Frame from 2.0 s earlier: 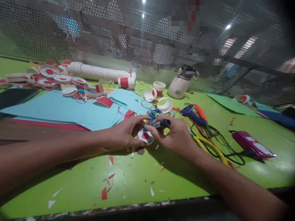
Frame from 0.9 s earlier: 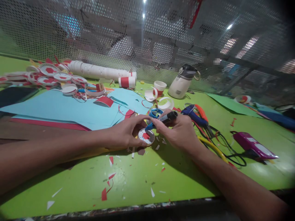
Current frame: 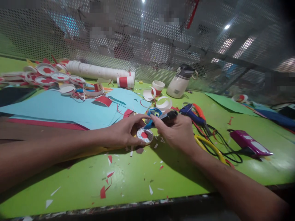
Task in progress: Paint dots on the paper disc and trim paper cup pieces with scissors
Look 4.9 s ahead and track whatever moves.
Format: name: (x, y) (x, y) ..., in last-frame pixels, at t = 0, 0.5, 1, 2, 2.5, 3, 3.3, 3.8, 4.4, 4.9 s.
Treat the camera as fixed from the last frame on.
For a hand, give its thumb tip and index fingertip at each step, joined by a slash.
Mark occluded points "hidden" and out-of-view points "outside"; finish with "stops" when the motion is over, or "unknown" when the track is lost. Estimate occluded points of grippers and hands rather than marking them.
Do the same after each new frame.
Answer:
black marker with blue tip: (160, 120) (161, 120) (161, 119) (165, 116) (160, 119) (162, 119) (160, 119) stops
right hand: (153, 117)/(165, 131) (153, 117)/(163, 130) (152, 117)/(161, 129) (154, 113)/(167, 128) (152, 116)/(161, 132) (154, 115)/(156, 124) (152, 116)/(159, 129) (152, 117)/(156, 130) (150, 117)/(158, 131) (150, 116)/(159, 129)

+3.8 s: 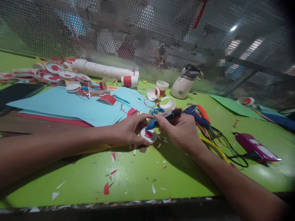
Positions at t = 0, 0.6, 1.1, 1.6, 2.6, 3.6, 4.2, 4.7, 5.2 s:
right hand: (156, 117)/(160, 129) (154, 116)/(162, 131) (154, 115)/(163, 129) (157, 114)/(163, 126) (154, 116)/(165, 129) (156, 115)/(161, 125) (155, 116)/(163, 127) (154, 114)/(164, 127) (155, 115)/(168, 130)

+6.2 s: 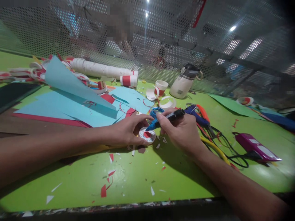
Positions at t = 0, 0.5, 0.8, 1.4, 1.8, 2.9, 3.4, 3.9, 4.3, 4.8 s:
black marker with blue tip: (165, 120) (163, 121) (163, 121) (160, 123) (165, 119) (162, 121) (162, 122) (185, 107) (198, 99) (192, 88)
right hand: (157, 115)/(159, 123) (155, 117)/(158, 125) (154, 117)/(158, 126) (151, 123)/(154, 127) (155, 116)/(161, 125) (154, 118)/(158, 126) (152, 119)/(159, 128) (178, 96)/(178, 108) (190, 92)/(186, 96) (191, 80)/(191, 86)

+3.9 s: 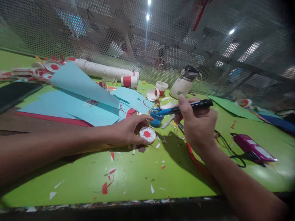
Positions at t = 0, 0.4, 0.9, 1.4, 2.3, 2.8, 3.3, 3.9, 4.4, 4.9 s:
white paper disc with red center: (147, 134) (147, 134) (147, 134) (147, 133) (146, 134) (146, 134) (147, 135) (147, 134) (148, 133) (157, 124)
black marker with blue tip: (184, 108) (195, 101) (190, 91) (169, 106) (199, 80) (177, 91) stops
small blue paint jar: (156, 118) (156, 118) (156, 118) (156, 116) (183, 89) (171, 94) stops
left hand: (153, 144)/(154, 122) (153, 143)/(154, 122) (150, 144)/(154, 122) (149, 143)/(153, 123) (149, 144)/(152, 123) (147, 145)/(152, 122) (148, 145)/(152, 122) (150, 147)/(156, 122) (143, 116)/(145, 109) (150, 118)/(149, 115)
right hand: (178, 97)/(178, 108) (190, 93)/(186, 97) (191, 82)/(191, 88) (162, 109)/(163, 111) (184, 83)/(185, 81) (172, 88)/(173, 87) unknown

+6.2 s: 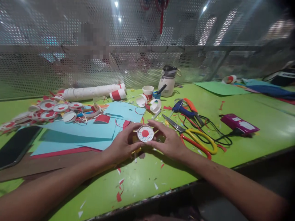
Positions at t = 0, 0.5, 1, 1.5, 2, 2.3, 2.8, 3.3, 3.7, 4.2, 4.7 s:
white paper disc with red center: (145, 133) (144, 134) (145, 135) (143, 135) (144, 134) (143, 133) (142, 135) (139, 133) (134, 125) (141, 136) (143, 133)
left hand: (145, 143)/(144, 126) (146, 144)/(145, 127) (145, 146)/(144, 129) (146, 145)/(142, 129) (145, 144)/(142, 128) (146, 142)/(145, 125) (147, 144)/(143, 127) (145, 140)/(142, 127) (136, 127)/(140, 127) (145, 141)/(149, 133) (136, 130)/(147, 129)
right hand: (146, 142)/(146, 122) (145, 143)/(145, 124) (144, 145)/(143, 129) (144, 145)/(142, 128) (145, 143)/(144, 128) (145, 143)/(144, 126) (145, 145)/(143, 127) (147, 139)/(145, 128) (149, 136)/(146, 133) (150, 138)/(143, 131) (151, 136)/(146, 131)

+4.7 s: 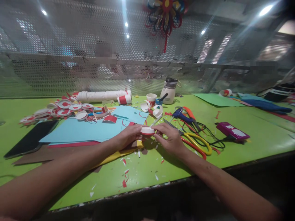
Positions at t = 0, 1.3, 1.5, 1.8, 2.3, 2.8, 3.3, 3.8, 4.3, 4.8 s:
white paper disc with red center: (147, 131) (146, 132) (146, 134) (147, 133) (146, 133) (145, 134) (143, 124) (144, 119) (145, 119) (147, 121)
scissors with red and yellow handles: (184, 134) (184, 134) (184, 134) (184, 134) (184, 134) (184, 134) (182, 134) (219, 132) (205, 170) (195, 186)
left hand: (143, 127)/(151, 129) (149, 139)/(146, 130) (149, 140)/(145, 131) (149, 140)/(147, 130) (150, 140)/(148, 130) (151, 141)/(148, 130) (148, 131)/(145, 120) (147, 129)/(147, 110) (148, 131)/(149, 108) (150, 135)/(152, 111)
right hand: (154, 134)/(150, 130) (150, 139)/(149, 125) (150, 139)/(148, 127) (150, 139)/(147, 129) (152, 134)/(153, 123) (204, 114)/(201, 118) (194, 149)/(182, 130) (211, 149)/(207, 135) (209, 179)/(192, 173) (195, 208)/(181, 175)

